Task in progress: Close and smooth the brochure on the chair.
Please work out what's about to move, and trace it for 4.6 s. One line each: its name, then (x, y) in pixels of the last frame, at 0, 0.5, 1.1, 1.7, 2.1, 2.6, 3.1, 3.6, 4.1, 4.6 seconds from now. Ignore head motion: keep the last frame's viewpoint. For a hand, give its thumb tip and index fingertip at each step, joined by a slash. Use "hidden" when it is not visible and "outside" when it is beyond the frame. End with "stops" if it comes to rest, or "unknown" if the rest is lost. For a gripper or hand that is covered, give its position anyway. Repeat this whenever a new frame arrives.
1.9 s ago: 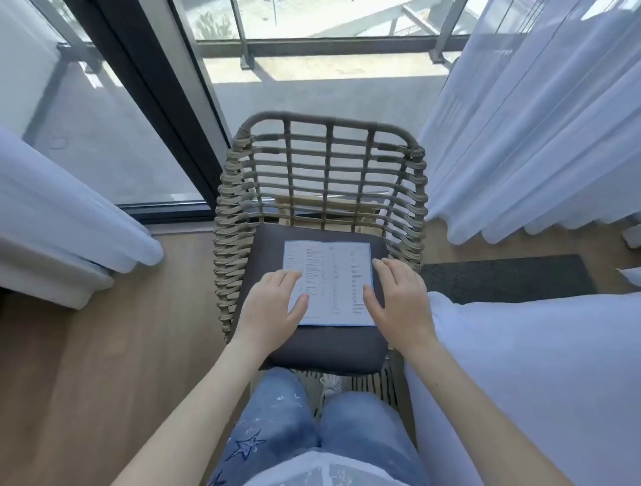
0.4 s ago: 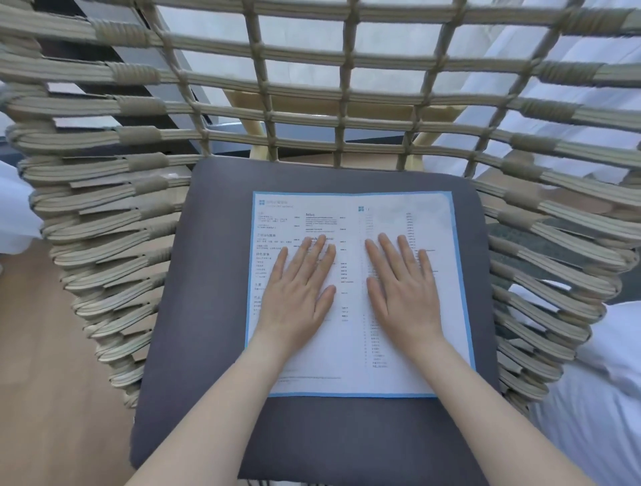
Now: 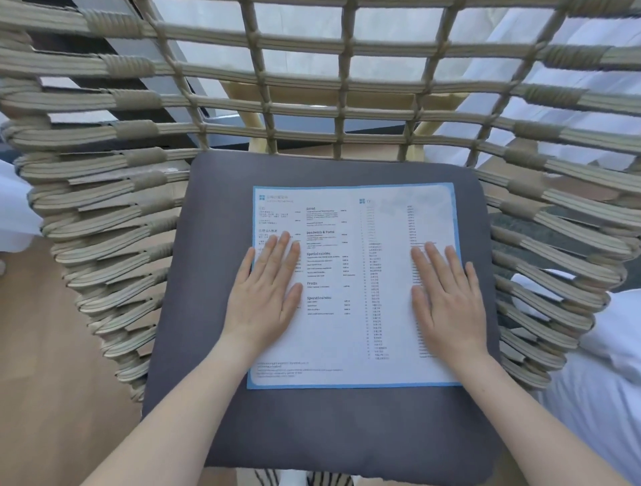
white brochure with blue border: (359, 284) (323, 290) (323, 293) (322, 292) (323, 293) (388, 304) (390, 300) (381, 297) stops
left hand: (296, 281)/(291, 244) (261, 284)/(256, 247) (243, 304)/(211, 258) (246, 303)/(233, 261) (254, 307)/(233, 251) (370, 310)/(375, 248) (426, 306)/(413, 263) (443, 317)/(409, 278) (432, 320)/(407, 277) (381, 220)/(381, 185)
right hand: (421, 284)/(420, 250) (385, 300)/(387, 266) (397, 322)/(420, 270) (392, 324)/(420, 272) (392, 323)/(421, 271) (424, 305)/(443, 264) (471, 314)/(477, 275) (475, 317)/(479, 280) (464, 313)/(473, 277) (392, 221)/(399, 187)

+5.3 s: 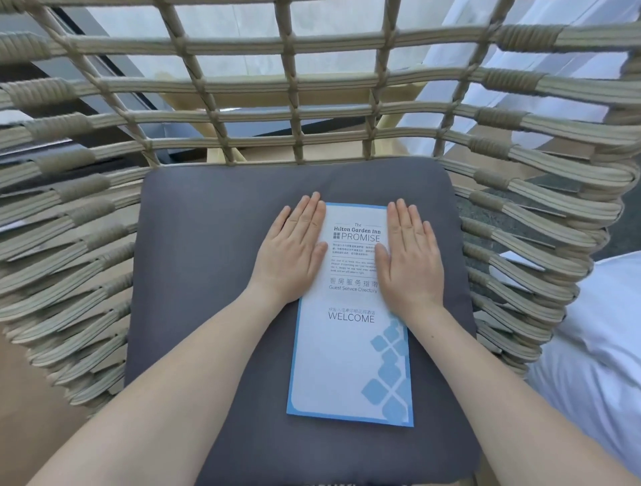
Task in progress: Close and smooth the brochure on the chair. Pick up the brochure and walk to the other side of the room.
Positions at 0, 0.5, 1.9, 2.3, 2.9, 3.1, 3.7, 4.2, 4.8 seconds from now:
white brochure with blue border: (353, 308) (355, 305) (356, 309) (358, 322) hidden hidden hidden hidden hidden
left hand: (321, 240)/(315, 206) (333, 340)/(332, 299) (335, 324)/(318, 270) (335, 336)/(326, 278) unknown
right hand: (383, 241)/(395, 208) (355, 329)/(365, 287) (374, 317)/(400, 272) (392, 333)/(402, 281) unknown

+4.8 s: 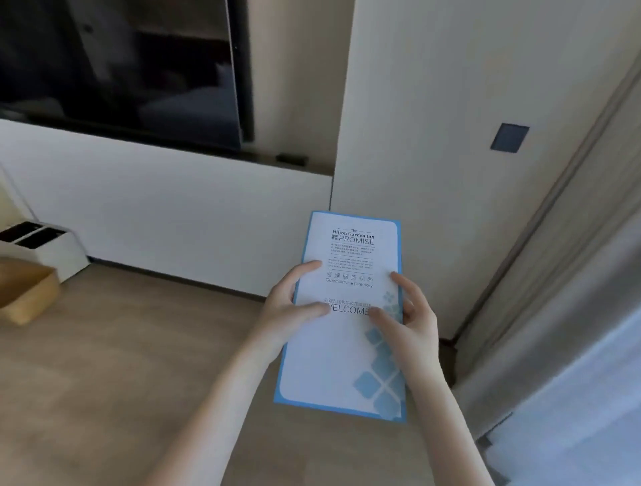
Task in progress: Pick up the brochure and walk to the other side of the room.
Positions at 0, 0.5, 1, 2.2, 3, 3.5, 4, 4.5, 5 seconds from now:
white brochure with blue border: (348, 310) (200, 245) (59, 243) outside outside outside outside outside outside
left hand: (329, 309)/(326, 265) (184, 254)/(167, 227) (42, 247)/(3, 233) outside outside outside outside outside outside
right hand: (373, 313)/(388, 277) (218, 240)/(216, 214) (76, 236)/(61, 214) outside outside outside outside outside outside

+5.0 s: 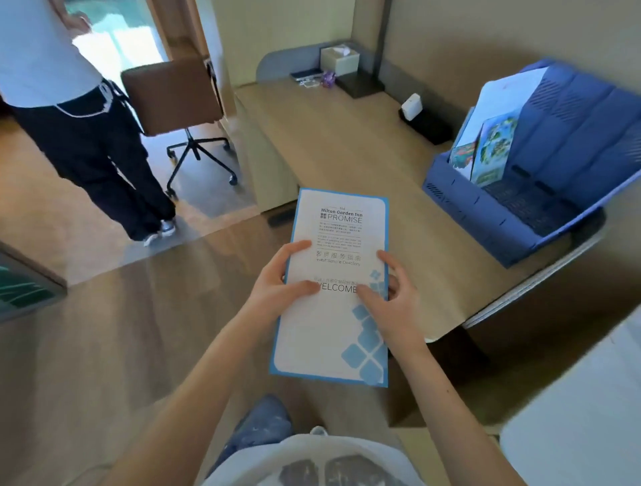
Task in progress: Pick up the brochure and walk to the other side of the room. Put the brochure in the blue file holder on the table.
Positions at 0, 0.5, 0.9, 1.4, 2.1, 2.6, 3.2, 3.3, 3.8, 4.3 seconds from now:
white brochure with blue border: (337, 286) (374, 199) (408, 168) (481, 134) (512, 120) (491, 133) stops
left hand: (318, 289)/(312, 248) (360, 195)/(371, 169) (393, 159)/(415, 138) (457, 130)/(483, 99) (481, 137)/(509, 100) (466, 157)/(488, 121) (474, 156)/(492, 118) (475, 157)/(492, 119) (473, 161)/(487, 129) (475, 158)/(489, 129)
right hand: (360, 289)/(376, 256) (390, 211)/(412, 190) (422, 184)/(450, 168) (486, 160)/(527, 138) (515, 143)/(546, 108) (492, 154)/(514, 123) (494, 154)/(514, 120) (494, 156)/(513, 122) (492, 157)/(511, 122) (496, 155)/(518, 120)

